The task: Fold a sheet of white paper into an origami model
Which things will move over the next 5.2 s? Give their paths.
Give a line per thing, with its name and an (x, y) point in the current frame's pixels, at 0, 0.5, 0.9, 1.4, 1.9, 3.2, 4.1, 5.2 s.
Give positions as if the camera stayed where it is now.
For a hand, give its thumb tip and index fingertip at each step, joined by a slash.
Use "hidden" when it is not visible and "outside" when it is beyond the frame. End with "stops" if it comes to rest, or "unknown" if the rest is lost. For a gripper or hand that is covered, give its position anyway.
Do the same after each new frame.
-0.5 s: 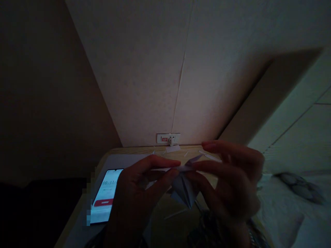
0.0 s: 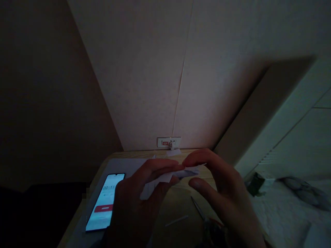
white folded paper origami model: (173, 176) (177, 173) (172, 174) (180, 183) (177, 177) (180, 187) (174, 183) (177, 187)
left hand: (172, 173)/(179, 168) (174, 172)/(180, 167) (172, 169)/(175, 161) (177, 169)/(176, 166) (176, 173)/(179, 176) (177, 176)/(178, 180) (173, 166)/(172, 170) (169, 166)/(164, 174)
right hand: (185, 171)/(187, 170) (182, 170)/(187, 174) (181, 170)/(184, 171) (184, 166)/(185, 172) (184, 169)/(184, 174) (179, 172)/(189, 180) stops

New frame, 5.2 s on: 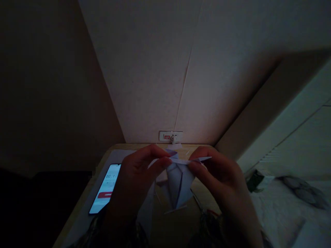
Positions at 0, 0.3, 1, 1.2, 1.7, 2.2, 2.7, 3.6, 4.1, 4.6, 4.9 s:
white folded paper origami model: (179, 177) (178, 172) (174, 170) (174, 178) (174, 156) (168, 153) (176, 145) (182, 151) stops
left hand: (171, 157)/(166, 164) (169, 154)/(167, 160) (166, 153)/(169, 158) (171, 163)/(178, 170) (154, 149)/(145, 127) (167, 149)/(156, 133) (181, 163)/(158, 135) (172, 165)/(168, 139) (177, 165)/(170, 142) (177, 167)/(173, 149) (178, 168)/(174, 151)
right hand: (185, 162)/(190, 173) (191, 159)/(193, 165) (191, 166)/(188, 168) (184, 171)/(183, 177) (186, 154)/(192, 162) (170, 163)/(176, 166) (180, 155)/(183, 156) (180, 167)/(182, 162) (179, 165)/(183, 171) (178, 166)/(181, 171) (176, 166)/(180, 169)

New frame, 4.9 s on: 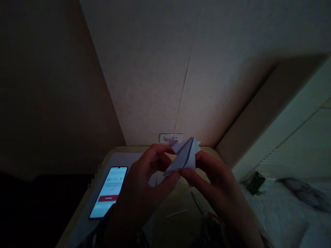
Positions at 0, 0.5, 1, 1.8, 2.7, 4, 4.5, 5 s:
white folded paper origami model: (184, 156) (188, 156) (185, 159) (184, 160) (184, 156) (180, 151) stops
left hand: (179, 171)/(176, 154) (179, 168)/(178, 170) (177, 167)/(172, 177) (176, 166)/(172, 176) (171, 169)/(169, 182) (170, 168)/(169, 173) (167, 166)/(166, 175) (168, 166)/(165, 177)
right hand: (178, 170)/(182, 172) (181, 166)/(186, 174) (178, 171)/(185, 179) (178, 171)/(184, 179) (184, 170)/(194, 183) (184, 167)/(189, 178) (183, 166)/(187, 180) (181, 169)/(185, 179)

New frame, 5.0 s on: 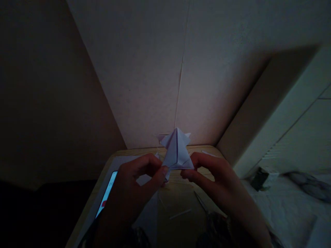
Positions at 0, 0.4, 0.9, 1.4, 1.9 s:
left hand: (165, 167)/(163, 178) (165, 165)/(168, 169) (168, 172)/(169, 172) (170, 170)/(169, 175) (166, 168)/(160, 182)
right hand: (179, 169)/(183, 178) (185, 162)/(191, 180) (184, 164)/(190, 183) (185, 164)/(192, 182) (182, 167)/(186, 182)

